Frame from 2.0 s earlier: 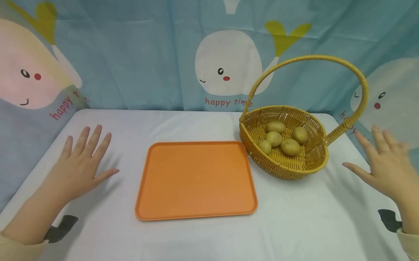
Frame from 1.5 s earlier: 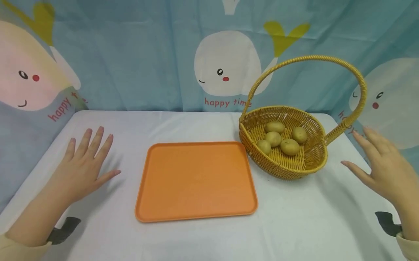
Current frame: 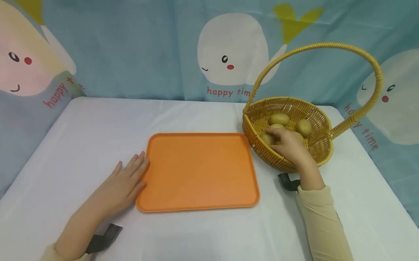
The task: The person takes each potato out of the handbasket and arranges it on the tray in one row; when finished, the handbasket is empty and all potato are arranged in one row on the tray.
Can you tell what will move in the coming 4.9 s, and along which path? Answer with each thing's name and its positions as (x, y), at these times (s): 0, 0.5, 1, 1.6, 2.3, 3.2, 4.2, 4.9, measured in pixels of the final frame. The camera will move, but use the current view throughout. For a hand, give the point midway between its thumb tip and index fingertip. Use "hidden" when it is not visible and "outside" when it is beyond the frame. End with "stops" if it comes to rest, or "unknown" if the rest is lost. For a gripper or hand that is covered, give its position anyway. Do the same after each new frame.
yellow potato: (266, 138) (267, 139) (269, 134) (265, 125) (226, 125) (183, 135) (163, 146) (158, 142)
right hand: (265, 138) (264, 138) (267, 133) (264, 124) (225, 124) (179, 134) (159, 144) (157, 141)

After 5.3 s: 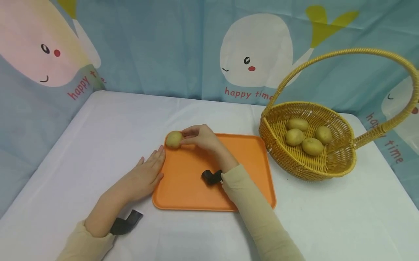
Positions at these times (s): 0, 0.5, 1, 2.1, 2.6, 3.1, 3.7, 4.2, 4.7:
right hand: (176, 138) (184, 134) (205, 131) (282, 136) (310, 137) (314, 135) (307, 141) (303, 145) (299, 150)

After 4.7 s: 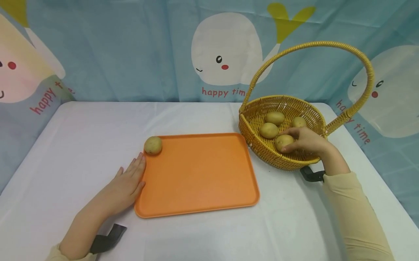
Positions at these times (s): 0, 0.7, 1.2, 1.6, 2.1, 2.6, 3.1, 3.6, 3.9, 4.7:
yellow potato: (284, 144) (281, 138) (274, 133) (257, 134) (229, 134) (201, 138) (178, 140) (174, 147) (177, 145) (169, 144)
right hand: (278, 142) (274, 138) (266, 132) (249, 134) (220, 136) (192, 140) (169, 142) (164, 150) (169, 145) (165, 141)

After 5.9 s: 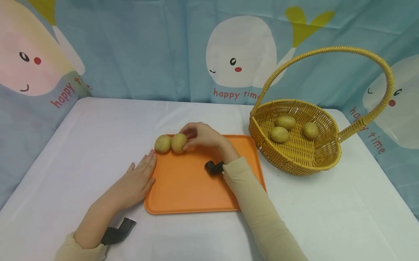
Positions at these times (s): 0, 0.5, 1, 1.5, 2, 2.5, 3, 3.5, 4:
right hand: (176, 142) (177, 138) (178, 136) (179, 136) (194, 125) (251, 124) (282, 129) (284, 133) (282, 135)

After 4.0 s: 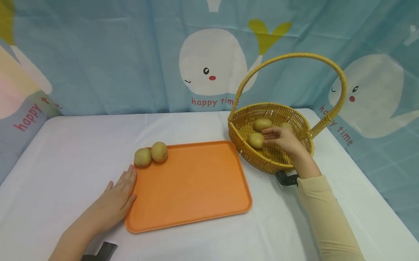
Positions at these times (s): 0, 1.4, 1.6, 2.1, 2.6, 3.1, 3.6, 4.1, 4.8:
yellow potato: (256, 141) (255, 142) (255, 139) (258, 131) (240, 136) (211, 140) (192, 143) (177, 142) (178, 154)
right hand: (260, 137) (254, 143) (253, 140) (256, 132) (239, 137) (209, 142) (189, 145) (172, 145) (176, 154)

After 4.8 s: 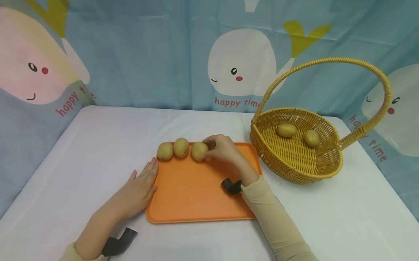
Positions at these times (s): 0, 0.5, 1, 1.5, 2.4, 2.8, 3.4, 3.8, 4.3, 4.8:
right hand: (197, 151) (199, 150) (198, 150) (198, 149) (211, 136) (240, 121) (278, 112) (286, 112) (290, 115) (287, 121)

